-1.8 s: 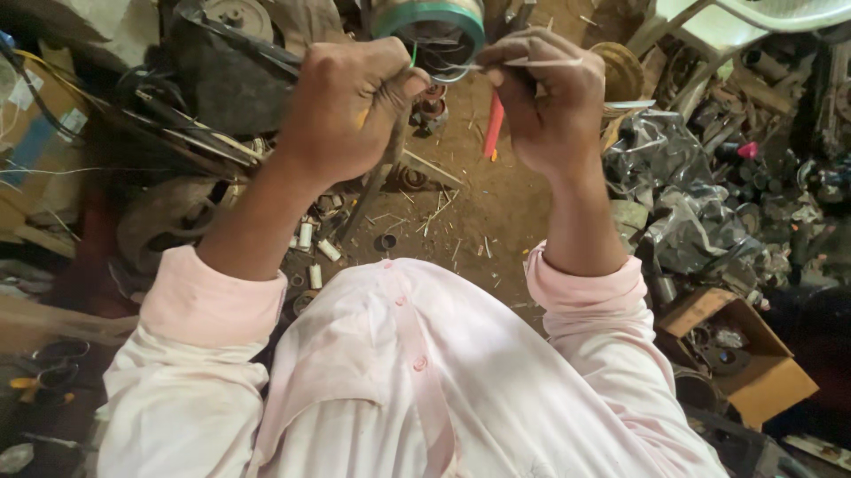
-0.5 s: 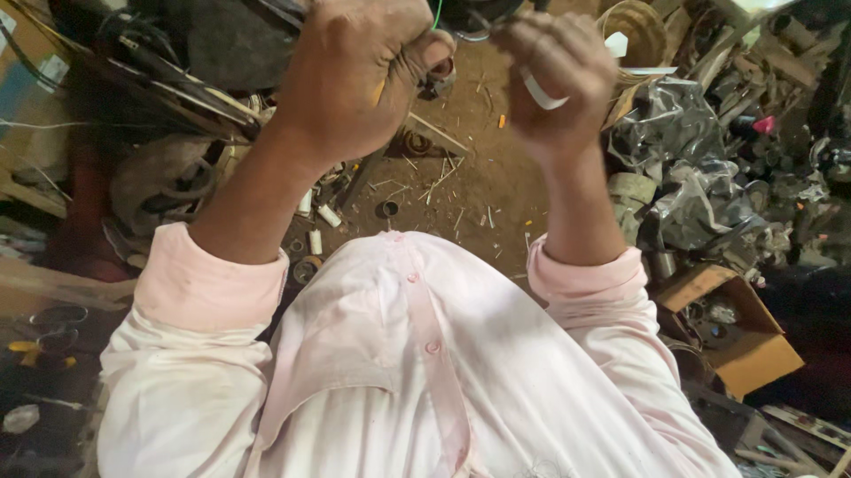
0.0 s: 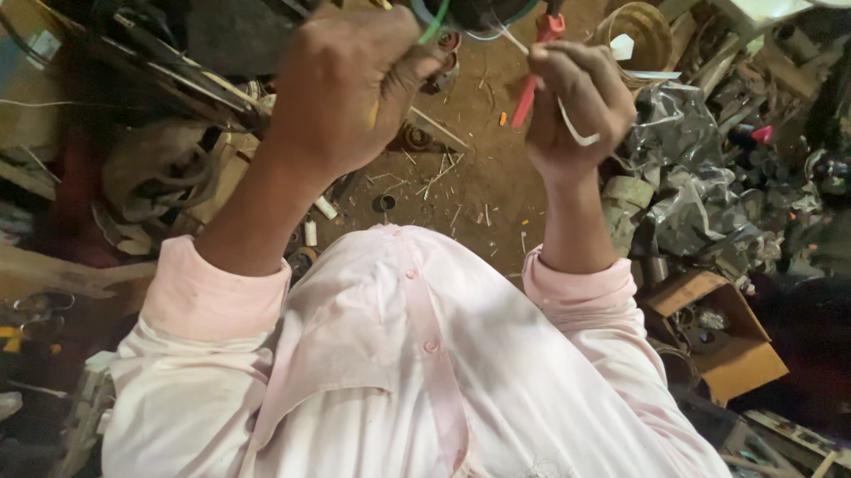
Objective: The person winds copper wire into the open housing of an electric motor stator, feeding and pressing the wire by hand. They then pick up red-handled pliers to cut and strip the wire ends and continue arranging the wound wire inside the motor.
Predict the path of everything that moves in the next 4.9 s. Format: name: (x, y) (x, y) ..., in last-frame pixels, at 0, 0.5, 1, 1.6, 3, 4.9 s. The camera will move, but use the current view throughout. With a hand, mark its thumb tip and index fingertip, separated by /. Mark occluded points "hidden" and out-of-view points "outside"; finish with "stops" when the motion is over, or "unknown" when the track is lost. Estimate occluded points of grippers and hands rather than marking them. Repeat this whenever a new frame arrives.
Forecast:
green wire: (435, 24) (442, 1) (455, 7) (459, 5) hidden hidden
looped white wire: (548, 82) (499, 148) (467, 171) (473, 167) (563, 60) (503, 144)
left hand: (427, 59)/(404, 63) (442, 21)/(426, 38) (448, 37)/(419, 83) (459, 37)/(433, 54) unknown
right hand: (538, 69)/(539, 51) (520, 152)/(516, 148) (484, 195)/(482, 183) (494, 183)/(490, 178) (529, 27)/(527, 14) (501, 78)/(499, 63)

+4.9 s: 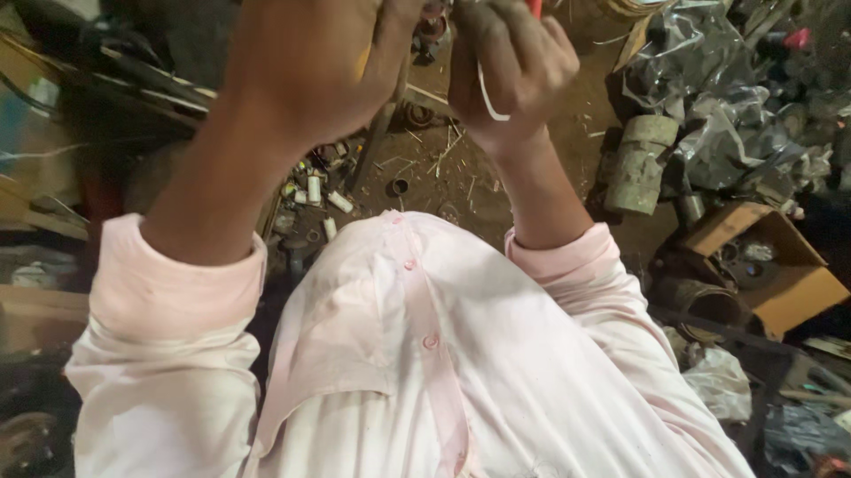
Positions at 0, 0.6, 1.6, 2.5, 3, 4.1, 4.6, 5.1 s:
green wire: hidden (404, 9) (389, 66) (406, 19) (486, 10) outside (437, 10) outside
looped white wire: (487, 96) (447, 104) (470, 76) (448, 69) (434, 64) stops
left hand: outside/(396, 23) (388, 35)/(362, 54) (366, 82)/(338, 115) (392, 44)/(373, 101) (388, 40)/(387, 30) (396, 25)/outside (379, 14)/outside (400, 51)/(398, 30)
right hand: (471, 17)/outside (448, 59)/(445, 21) (459, 49)/(454, 30) (447, 87)/(439, 57) (490, 46)/(501, 39) (478, 3)/outside (480, 11)/outside outside

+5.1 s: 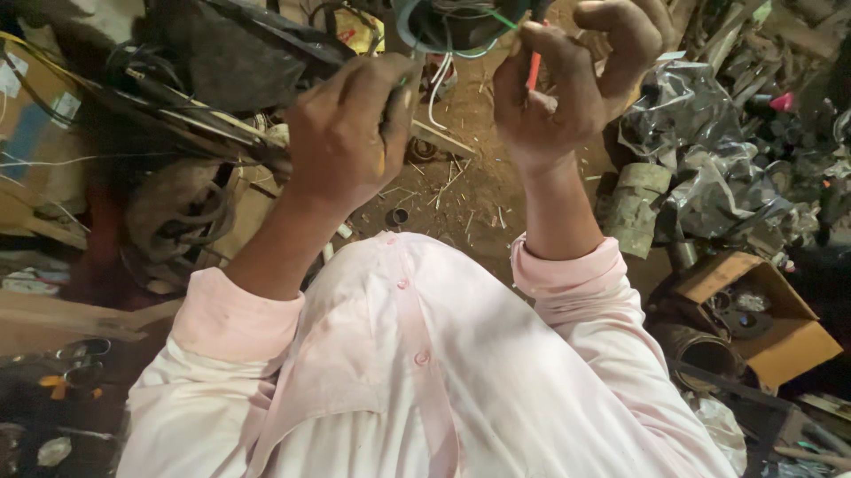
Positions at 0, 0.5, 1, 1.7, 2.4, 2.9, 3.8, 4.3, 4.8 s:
green wire: (501, 20) (442, 66) (432, 69) (445, 76) hidden hidden hidden (348, 47) (374, 33)
looped white wire: (437, 90) (439, 122) (441, 104) (441, 107) (468, 127) (468, 115) (423, 129) (430, 129) (455, 130)
left hand: (405, 87)/(404, 69) (421, 116)/(445, 91) (413, 111)/(444, 92) (428, 121)/(457, 93) (442, 116)/(482, 86) (455, 130)/(474, 107) (369, 27)/(338, 42) (337, 82)/(318, 102) (356, 72)/(348, 76)
right hand: (528, 45)/(532, 35) (522, 26)/(530, 26) (521, 23)/(527, 19) (516, 30)/(525, 10) unknown

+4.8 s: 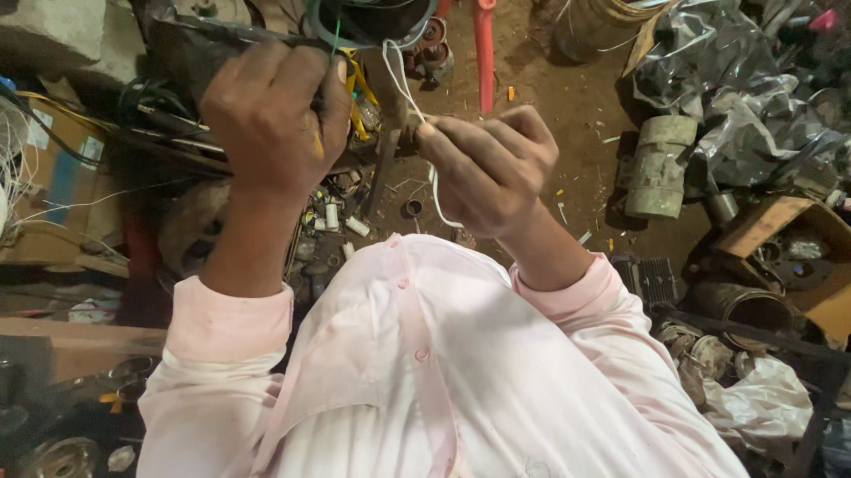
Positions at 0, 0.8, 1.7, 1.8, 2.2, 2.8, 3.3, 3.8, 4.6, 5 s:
green wire: (336, 35) (340, 43) (362, 37) (362, 28) (395, 18) (404, 21) (407, 64) (408, 38) (343, 25) (328, 29)
looped white wire: (419, 117) (537, 3) hidden hidden hidden hidden hidden hidden hidden hidden
left hand: (326, 74)/(319, 79) (342, 80)/(326, 88) (360, 79)/(347, 77) (362, 70)/(351, 68) (399, 60)/(404, 63) (409, 62)/(411, 62) (416, 88)/(415, 75) (399, 75)/(401, 52) (358, 64)/(355, 51) (337, 63)/(342, 50)
right hand: (430, 139)/(422, 127) (553, 13)/outside (452, 80)/(439, 53) (425, 37)/(418, 4) (416, 24)/(414, 11) (437, 22)/(413, 12) (421, 45)/(416, 33) (437, 32)/(433, 23) (370, 53)/(367, 34) (366, 51)/(361, 41)

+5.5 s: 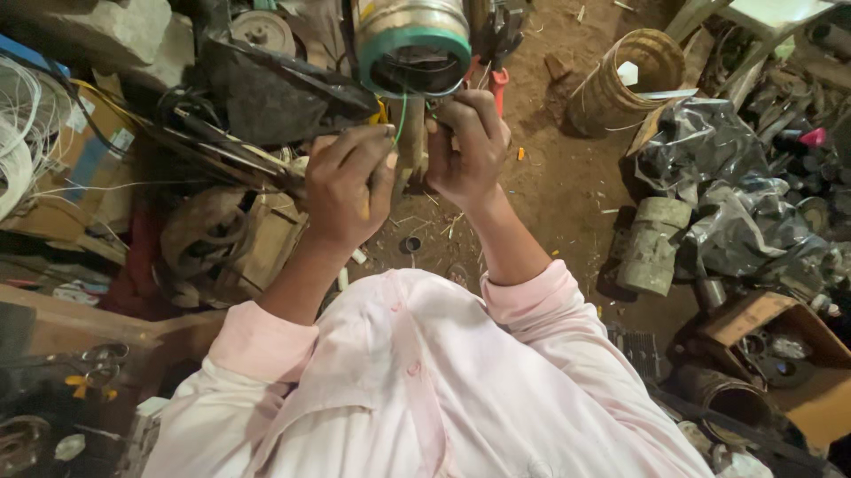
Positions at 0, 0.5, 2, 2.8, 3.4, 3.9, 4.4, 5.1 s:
green wire: (402, 117) hidden hidden hidden hidden hidden hidden (382, 88)
left hand: (388, 153)/(389, 139) (401, 159)/(390, 133) (390, 101)/(377, 111) (369, 101)/(377, 100) (360, 95)/(358, 96) (373, 97)/(366, 94) (367, 105)/(372, 97) (360, 103)/(357, 89)
right hand: (430, 114)/(437, 104) (425, 107)/(427, 98) (398, 121)/(404, 105) (398, 119)/(399, 109) (394, 114)/(396, 105) (391, 112)/(395, 108) (389, 116)/(396, 108) (417, 117)/(440, 99)

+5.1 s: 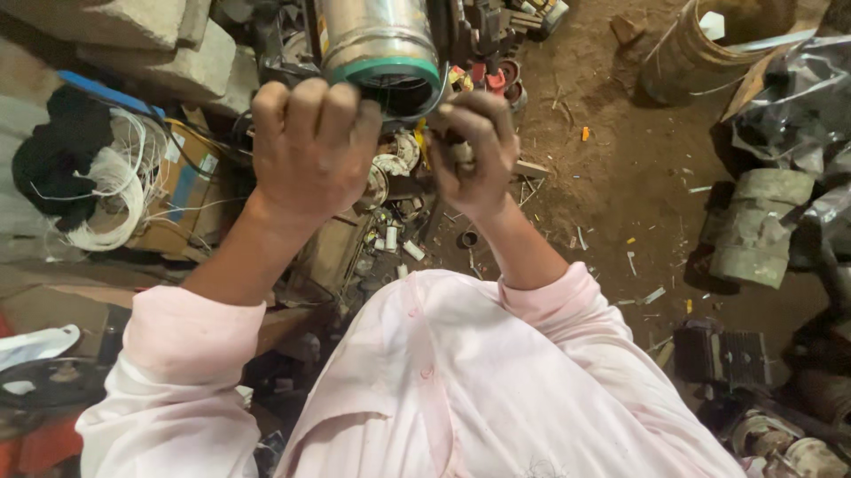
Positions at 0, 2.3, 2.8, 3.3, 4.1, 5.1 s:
green wire: (383, 101) (397, 138) (400, 146) hidden hidden hidden
right hand: (423, 124)/(441, 103) (394, 176)/(408, 198) (408, 192)/(428, 198) (367, 132)/(380, 131) (358, 127)/(363, 127) (342, 117)/(343, 114)

